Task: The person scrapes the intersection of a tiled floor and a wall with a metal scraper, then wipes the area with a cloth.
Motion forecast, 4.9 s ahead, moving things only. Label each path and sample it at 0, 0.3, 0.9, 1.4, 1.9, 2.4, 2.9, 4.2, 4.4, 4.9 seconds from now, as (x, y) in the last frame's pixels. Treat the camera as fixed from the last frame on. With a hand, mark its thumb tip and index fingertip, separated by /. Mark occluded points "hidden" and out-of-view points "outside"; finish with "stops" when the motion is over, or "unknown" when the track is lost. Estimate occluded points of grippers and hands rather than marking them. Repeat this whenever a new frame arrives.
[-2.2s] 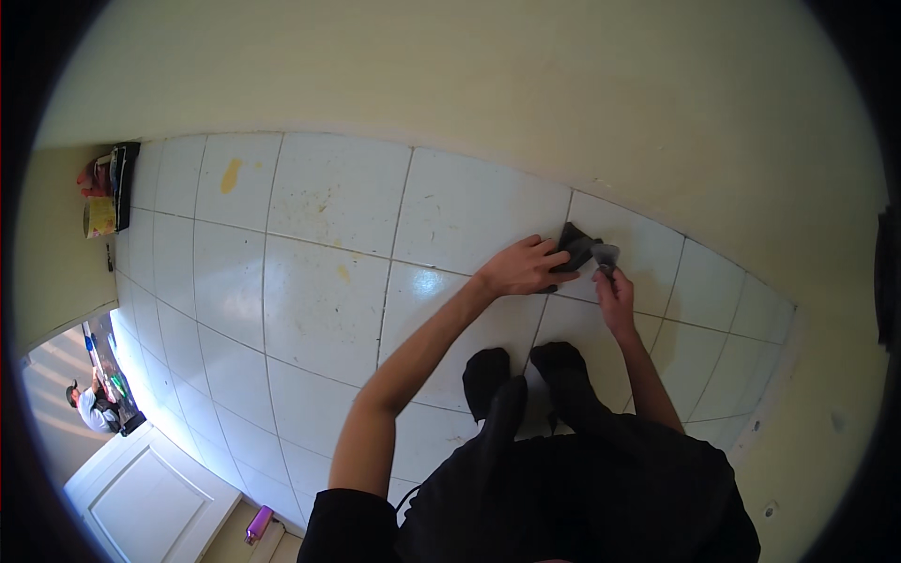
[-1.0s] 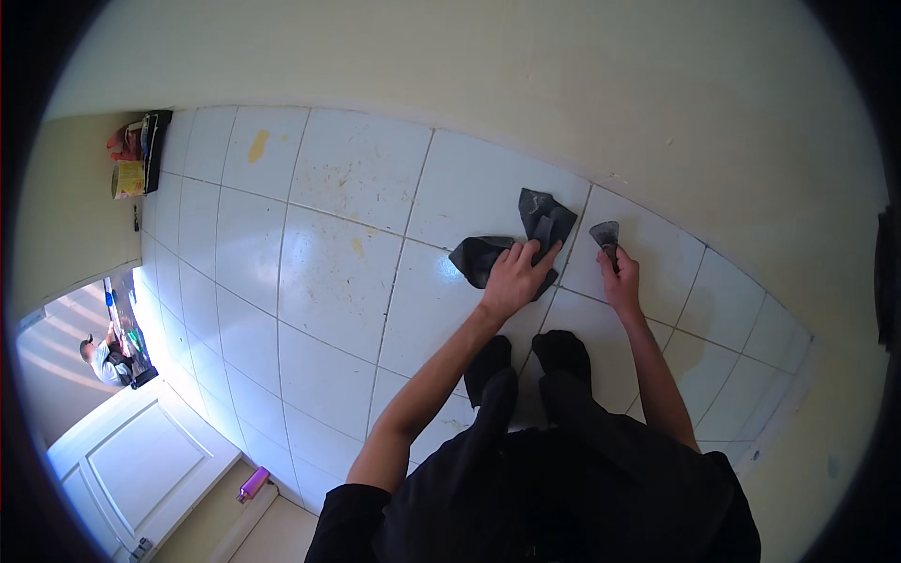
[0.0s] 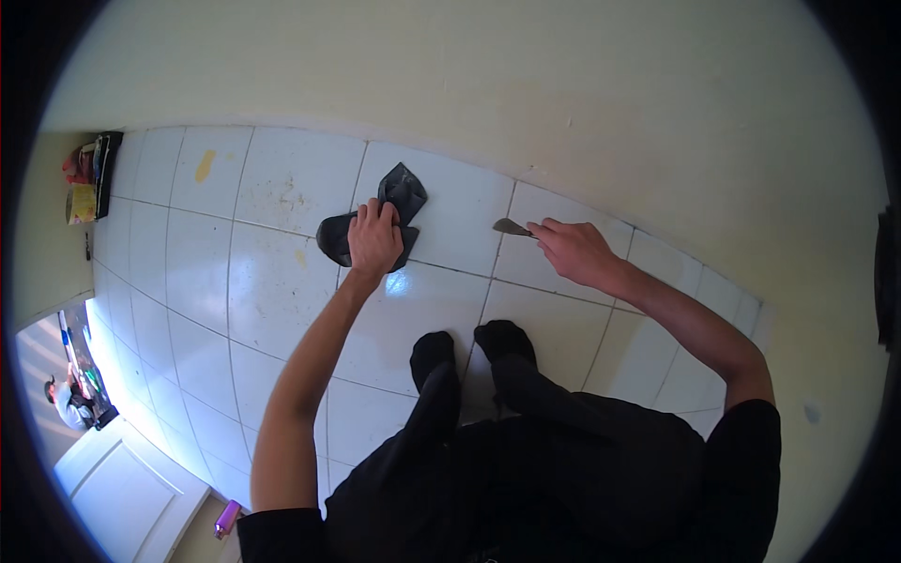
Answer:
dark grey cloth: (374, 217) (379, 217) (365, 222) (362, 231) stops
metal scraper: (524, 231) (500, 200) (495, 186) (502, 190) (507, 190) (514, 186) (511, 185) (513, 184) (512, 187) (502, 186)
left hand: (388, 226)/(390, 220) (390, 224)/(392, 218) (384, 221)/(387, 207) (424, 289)/(430, 281) (423, 299)/(422, 289) stops
right hand: (541, 242)/(530, 225) (510, 216)/(507, 200) (502, 196)/(507, 192) (519, 207)/(518, 193) (531, 212)/(510, 190) (530, 203)/(519, 188) (526, 201)/(515, 193) (526, 201)/(514, 185) (533, 205)/(516, 186) (518, 201)/(505, 186)

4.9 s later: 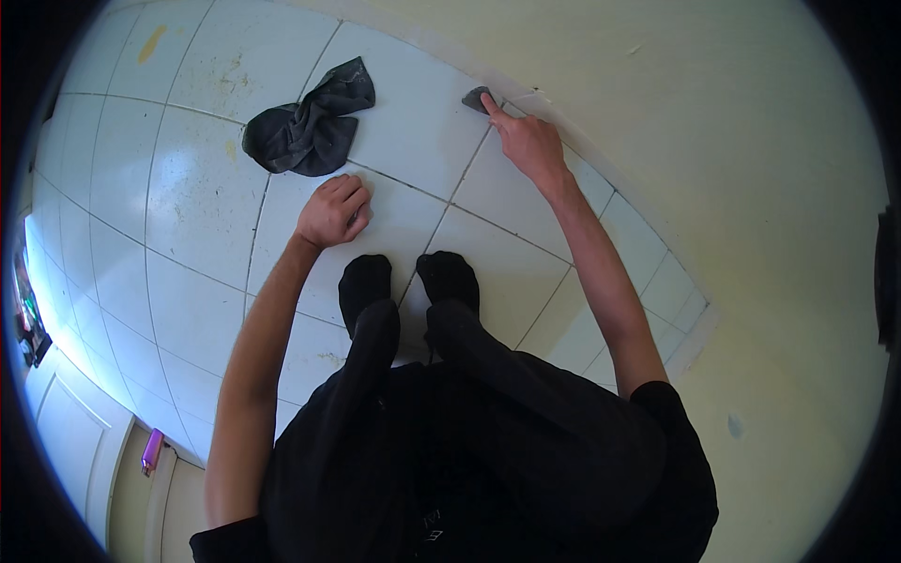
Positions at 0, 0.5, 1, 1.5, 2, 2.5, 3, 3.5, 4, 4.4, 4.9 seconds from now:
metal scraper: (486, 106) (492, 107) (488, 110) (486, 105) (486, 112) (495, 121) (483, 129) (493, 129) (496, 124) (513, 128) (503, 115)
left hand: (364, 209)/(364, 199) (364, 209)/(363, 200) (364, 209)/(364, 198) (362, 209)/(363, 199) (365, 208)/(365, 198) (365, 208)/(365, 199) (363, 208)/(363, 199) (364, 209)/(364, 198) (366, 204)/(396, 174) stops
right hand: (499, 126)/(489, 106) (501, 123)/(494, 106) (496, 124)/(489, 106) (491, 118)/(488, 105) (490, 131)/(486, 112) (497, 138)/(502, 134) (489, 149)/(491, 146) (499, 147)/(503, 146) (509, 146)/(514, 141) (525, 141)/(529, 134) (511, 128)/(509, 117)

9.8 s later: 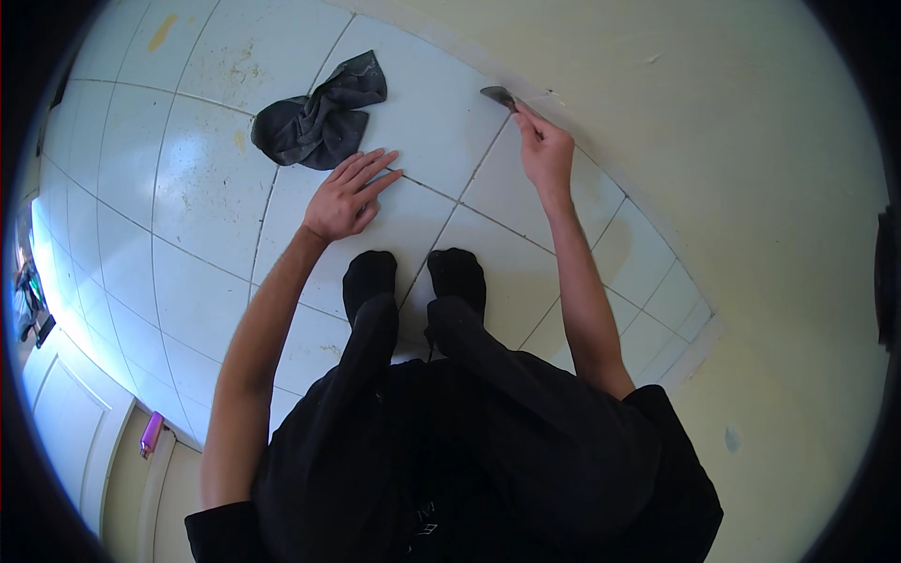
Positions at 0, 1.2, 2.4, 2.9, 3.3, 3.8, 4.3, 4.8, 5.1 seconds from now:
metal scraper: (508, 103) (475, 91) (462, 102) (490, 118) (468, 106) (482, 107) (488, 118) (503, 118) (515, 135)
right hand: (514, 121)/(517, 109) (486, 109)/(488, 93) (476, 123)/(478, 105) (499, 137)/(501, 119) (479, 121)/(481, 105) (488, 120)/(490, 105) (495, 148)/(488, 143) (513, 144)/(504, 146) (524, 151)/(527, 147)

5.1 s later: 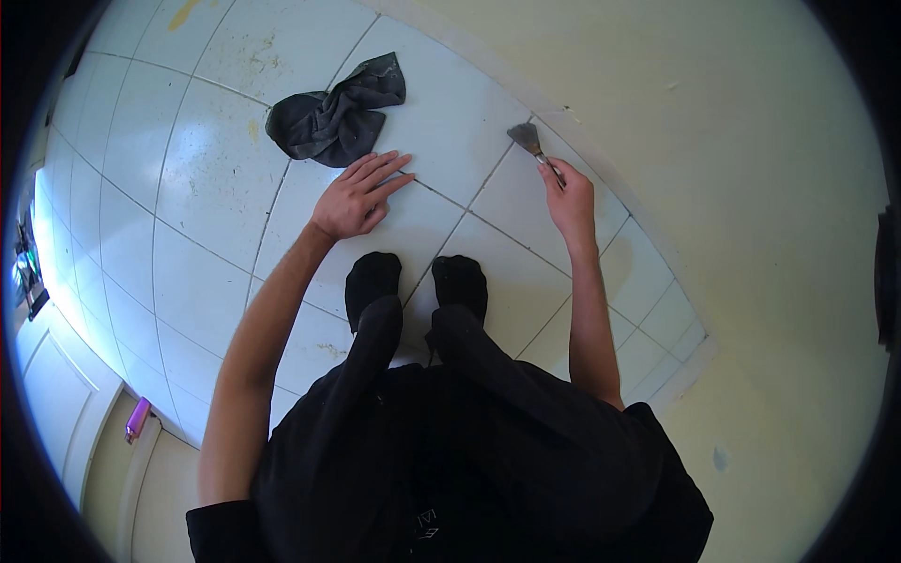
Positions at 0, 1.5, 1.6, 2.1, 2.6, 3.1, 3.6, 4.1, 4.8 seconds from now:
metal scraper: (535, 149) (521, 125) (519, 114) (479, 97) (497, 112) (502, 135) (521, 134) (498, 109) (502, 116)
right hand: (543, 165)/(545, 162) (526, 133)/(531, 131) (523, 125)/(528, 123) (487, 106)/(493, 115) (502, 124)/(506, 129) (510, 155)/(511, 146) (528, 155)/(529, 139) (483, 142)/(501, 113) (478, 126)/(473, 143)

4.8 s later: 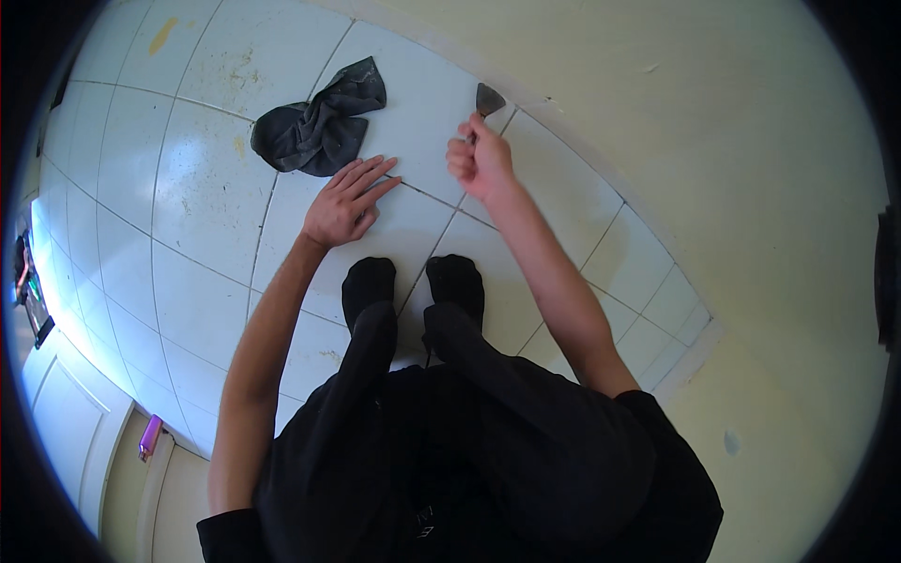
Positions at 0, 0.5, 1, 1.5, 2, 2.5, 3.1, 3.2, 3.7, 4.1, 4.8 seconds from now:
metal scraper: (483, 111) (439, 137) (444, 151) (462, 129) (487, 109) (484, 112) (484, 105) (479, 111) (482, 128) (478, 111) (477, 109)
right hand: (460, 124)/(456, 141) (434, 120)/(430, 140) (438, 145)/(440, 165) (465, 119)/(462, 140) (467, 112)/(462, 133) (470, 116)/(461, 138) (478, 101)/(473, 123) (473, 113)/(466, 133) (485, 149)/(476, 161) (465, 126)/(459, 139) (462, 117)/(456, 130)

